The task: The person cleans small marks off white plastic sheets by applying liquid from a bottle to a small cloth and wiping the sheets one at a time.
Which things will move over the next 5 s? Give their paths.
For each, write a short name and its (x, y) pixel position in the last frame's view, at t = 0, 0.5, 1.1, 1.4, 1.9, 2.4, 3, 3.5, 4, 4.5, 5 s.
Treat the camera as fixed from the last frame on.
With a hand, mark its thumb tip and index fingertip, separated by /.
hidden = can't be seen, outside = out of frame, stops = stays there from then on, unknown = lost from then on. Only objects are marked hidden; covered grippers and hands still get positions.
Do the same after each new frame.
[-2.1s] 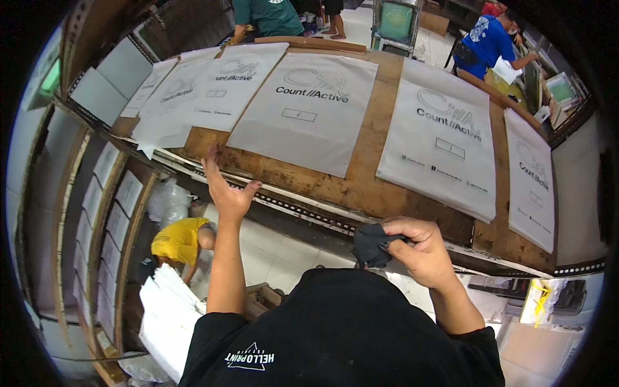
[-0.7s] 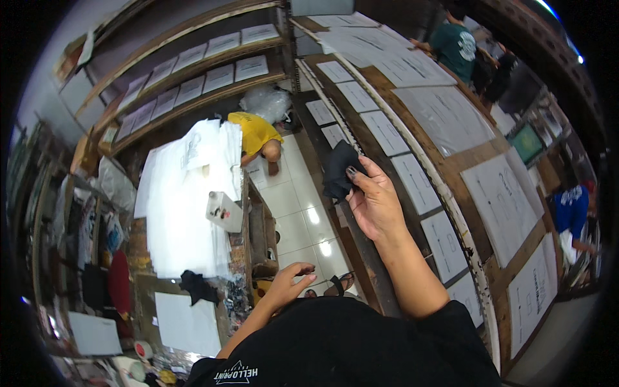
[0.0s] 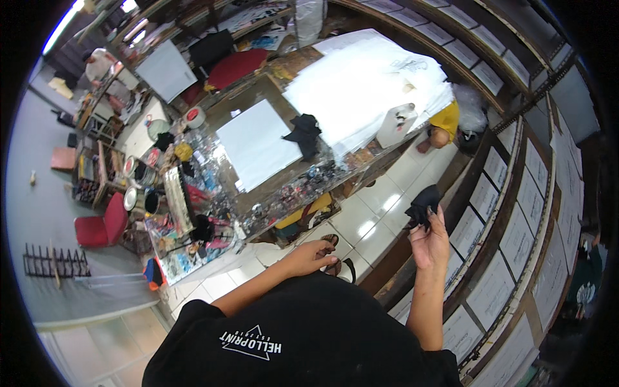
black rag: (423, 206) (336, 215) (156, 276) (157, 293) (137, 280) (124, 251) (114, 179) (140, 135) (157, 147) (175, 150) hidden
left hand: (335, 259)/(332, 250) (272, 278)/(270, 268) (191, 305)/(196, 309) (207, 343)/(212, 349) (194, 336)/(200, 343) (122, 281)/(124, 282) (118, 228)/(120, 232) (130, 169)/(130, 172) (147, 132)/(150, 131) (168, 110)/(171, 110) (209, 82)/(206, 85)
right hand: (430, 214)/(431, 199) (344, 218)/(340, 199) (158, 278)/(153, 263) (158, 290)/(152, 283) (138, 279)/(135, 274) (125, 251)/(124, 246) (114, 179)/(115, 174) (139, 138)/(140, 133) (154, 150)/(156, 149) (174, 152)/(178, 153) (237, 72)/(245, 71)

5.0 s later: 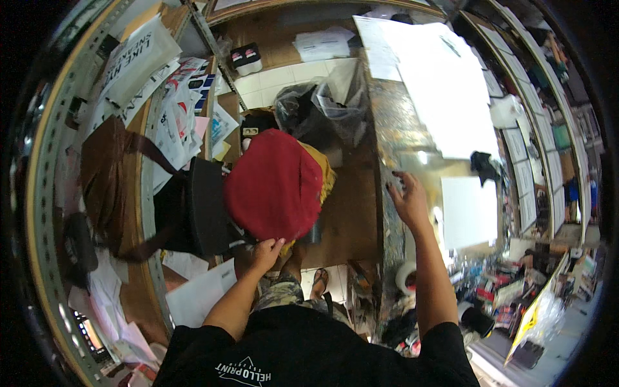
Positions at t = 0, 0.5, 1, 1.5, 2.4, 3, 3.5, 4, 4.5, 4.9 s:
small cream cloth: hidden hidden hidden hidden hidden (251, 135) (252, 171) (265, 168) (266, 153) (276, 148)
larger crumpled cream cloth: hidden hidden hidden hidden hidden (251, 135) (252, 172) (265, 168) (266, 153) (276, 148)
left hand: (282, 239)/(276, 247) (265, 139)/(262, 145) (280, 147)/(277, 151) (279, 147)/(278, 144) (277, 147)/(275, 145) (249, 131)/(247, 133) (247, 164)/(244, 166) (259, 163)/(256, 164) (264, 149)/(261, 142) (276, 152)/(276, 149)
right hand: (394, 185)/(400, 173) (375, 112)/(388, 101) (376, 114)/(391, 104) unknown

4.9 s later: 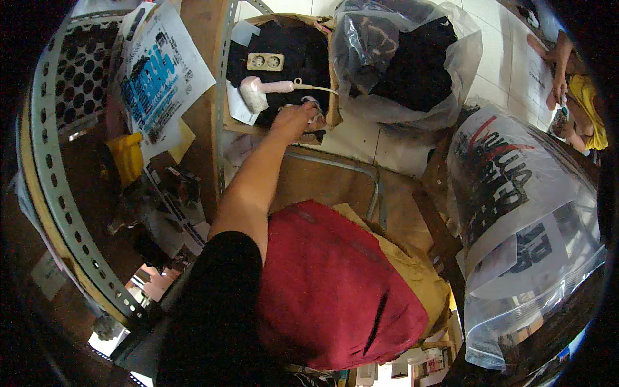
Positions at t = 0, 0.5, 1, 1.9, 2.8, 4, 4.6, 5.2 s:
small cream cloth: (311, 108) (311, 117) (306, 116) (295, 113) hidden outside outside outside
larger crumpled cream cloth: (311, 108) (311, 119) (304, 123) (288, 133) hidden outside outside outside
left hand: (309, 119)/(312, 108) (310, 110)/(304, 108) (278, 121)/(279, 120) (281, 120)/(288, 111) unknown

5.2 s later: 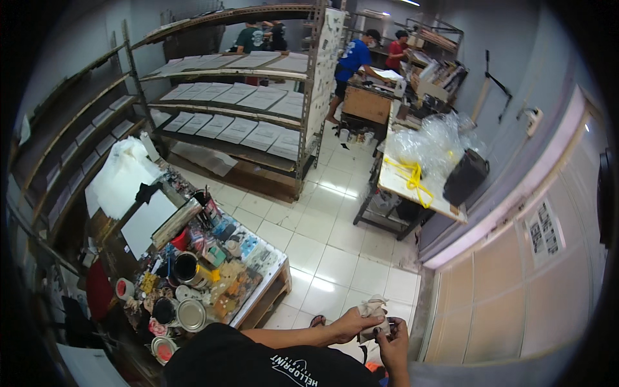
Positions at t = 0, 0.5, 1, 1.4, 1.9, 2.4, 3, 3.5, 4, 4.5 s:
small cream cloth: (378, 327) (379, 221) (342, 156) (296, 132) (245, 113) (218, 108) (222, 101) (203, 95) (191, 90) (200, 85)
larger crumpled cream cloth: (371, 313) (374, 203) (330, 134) (285, 132) (221, 121) (166, 145) (153, 165) (153, 134) stops
translucent plastic bottle: (149, 147) (149, 147) (149, 147) (149, 147) (149, 147) (149, 147) (149, 147) (148, 150) (164, 111) (186, 82)
left hand: (380, 319)/(384, 312) (384, 210)/(381, 208) (332, 153)/(331, 155) (284, 144)/(288, 146) (224, 142)/(220, 143) (162, 181)/(160, 181) (142, 192)/(146, 197) (151, 155)/(140, 166) (168, 120)/(158, 120) (187, 94)/(184, 84)
right hand: (375, 333)/(388, 321) (379, 229)/(383, 225) (345, 153)/(348, 155) (296, 120)/(297, 124) (245, 112)/(242, 111) (218, 106)/(216, 108) (222, 100)/(221, 101) (204, 94)/(203, 93) (193, 90)/(189, 89) (200, 84)/(201, 84)

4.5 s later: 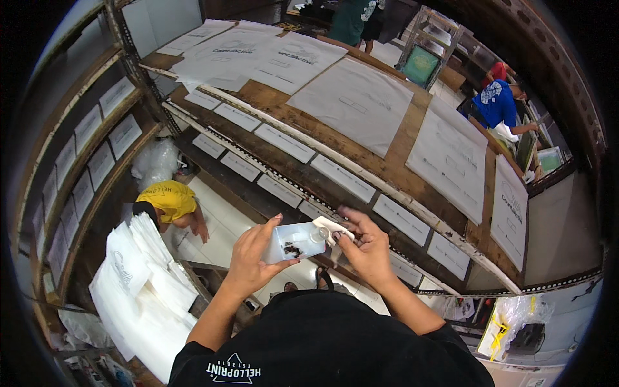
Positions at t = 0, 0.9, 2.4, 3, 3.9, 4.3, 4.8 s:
small cream cloth: (334, 229) (323, 227) (286, 265) (301, 258) (349, 240) (356, 235) (345, 219)
translucent plastic bottle: (295, 242) (313, 231) (241, 298) (194, 322) (202, 320) hidden hidden
white printed plastic sheet: (353, 102) (353, 102) (353, 102) (353, 102) (349, 105) (340, 92) (273, 71)
left hand: (295, 263)/(278, 215) (296, 258)/(289, 213) (255, 302)/(229, 305) (199, 320)/(189, 333) (295, 105)/(277, 99) (290, 55)/(284, 53) (237, 40)/(236, 35)
right hand: (339, 235)/(335, 221) (329, 231)/(320, 222) (290, 254)/(280, 256) (305, 249)/(296, 250) (357, 235)/(347, 232) (365, 228)/(355, 227) (353, 216)/(346, 214)

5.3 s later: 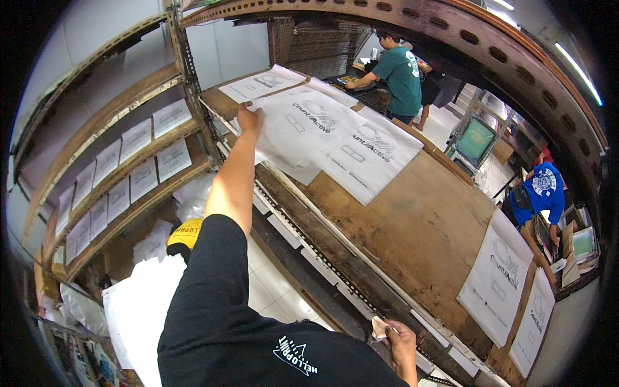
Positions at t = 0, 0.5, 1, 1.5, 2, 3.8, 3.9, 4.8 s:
small cream cloth: (379, 328) (380, 327) (387, 330) (413, 361) (423, 375) (452, 377) (450, 375) (462, 357)
white printed plastic sheet: (497, 277) (497, 277) (497, 277) (497, 277) (497, 277) (463, 254) (453, 251) (440, 248)
left hand: (267, 110)/(257, 104) (232, 106)/(225, 101) (369, 193)/(368, 174) (356, 169)/(350, 166) (428, 244)/(430, 222) (424, 247)/(432, 237) (416, 247)/(424, 236) (379, 292)/(393, 244)
right hand: (389, 329)/(385, 324) (388, 329)/(385, 322) (396, 335)/(392, 326) (420, 362)/(415, 354) (432, 376)/(429, 367) (458, 381)/(458, 374) (457, 380)/(458, 372) (471, 360)/(470, 351)

